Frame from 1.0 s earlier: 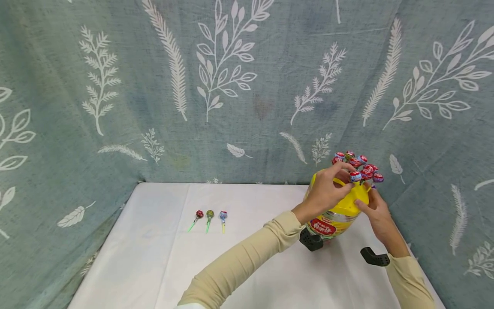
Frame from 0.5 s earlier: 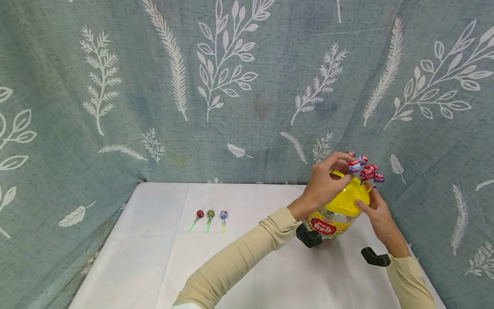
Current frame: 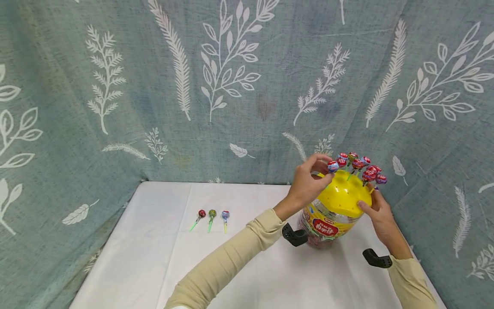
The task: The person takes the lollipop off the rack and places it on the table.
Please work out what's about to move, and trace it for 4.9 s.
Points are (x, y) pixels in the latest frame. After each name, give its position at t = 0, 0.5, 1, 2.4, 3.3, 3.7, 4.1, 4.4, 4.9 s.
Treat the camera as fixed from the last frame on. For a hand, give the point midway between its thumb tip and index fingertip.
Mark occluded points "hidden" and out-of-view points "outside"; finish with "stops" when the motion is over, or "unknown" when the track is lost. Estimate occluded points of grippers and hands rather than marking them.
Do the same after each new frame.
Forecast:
blue lollipop with green stick: (333, 167) (314, 169) (298, 175) (262, 192) (245, 205) (242, 210) stops
left hand: (322, 168) (304, 170) (290, 176) (253, 193) (236, 206) (233, 211) stops

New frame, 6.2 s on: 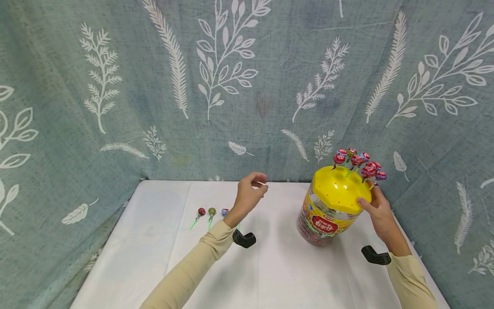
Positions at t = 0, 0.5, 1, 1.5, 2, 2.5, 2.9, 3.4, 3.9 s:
red lollipop with yellow stick: (339, 160) (339, 160) (339, 160) (339, 160) (339, 160) (340, 156) (330, 150) (305, 153) (289, 161)
left hand: (258, 182) (277, 173) (292, 164) (313, 163) (325, 161) (327, 157) (319, 150) (295, 153) (280, 161)

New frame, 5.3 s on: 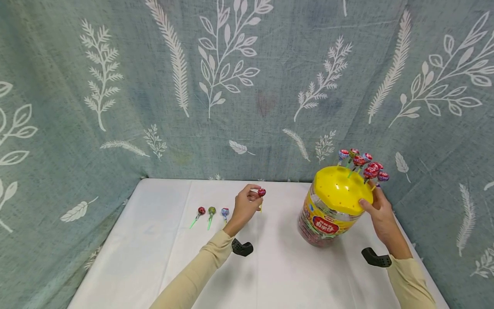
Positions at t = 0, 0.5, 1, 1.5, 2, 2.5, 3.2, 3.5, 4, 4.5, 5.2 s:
red lollipop with yellow stick: (262, 193) (256, 204) (254, 212) (255, 215) stops
left hand: (253, 193) (247, 203) (244, 212) (245, 215) (245, 209) (260, 198) (282, 187) (295, 182) (316, 171) (334, 165) (350, 163)

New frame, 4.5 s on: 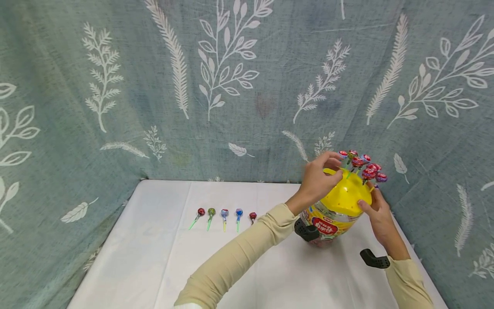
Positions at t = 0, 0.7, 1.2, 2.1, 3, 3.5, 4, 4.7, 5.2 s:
red lollipop with green stick: (357, 163) (357, 163) (355, 153) (326, 157) (296, 167) (285, 176) (278, 188) (272, 201) (272, 209)
left hand: (332, 165) (348, 163) (348, 154) (319, 158) (290, 167) (278, 176) (271, 188) (265, 201) (265, 210)

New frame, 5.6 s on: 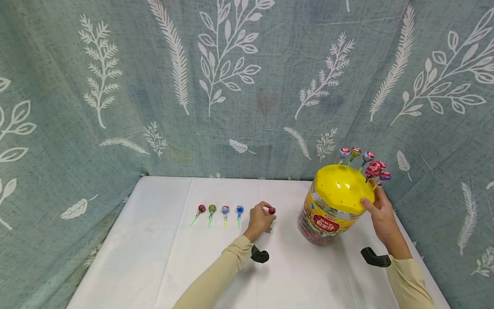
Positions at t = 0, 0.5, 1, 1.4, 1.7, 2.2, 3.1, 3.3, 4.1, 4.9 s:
pale blue lollipop with yellow stick: (344, 153) (344, 153) (344, 153) (344, 153) (344, 153) (344, 153) (344, 153) (344, 153) (343, 147) (309, 166)
left hand: (265, 212) (263, 216) (265, 203) (273, 186) (283, 177) (297, 165) (331, 155) (333, 154) (334, 148) (301, 168)

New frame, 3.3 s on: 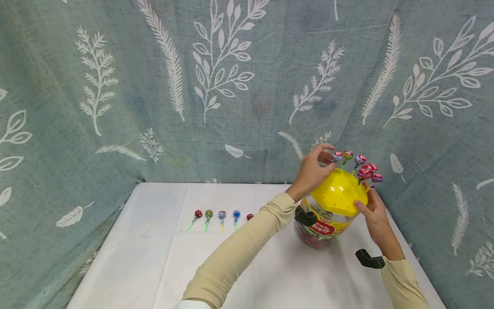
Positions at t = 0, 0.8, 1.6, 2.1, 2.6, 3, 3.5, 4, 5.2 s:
pale blue lollipop with yellow stick: (337, 156) (335, 150) (302, 170) (274, 187) (252, 199) (232, 211) (210, 225) (193, 234) (186, 245)
left hand: (326, 157) (326, 151) (294, 171) (266, 187) (244, 199) (224, 211) (202, 225) (185, 234) (180, 234)

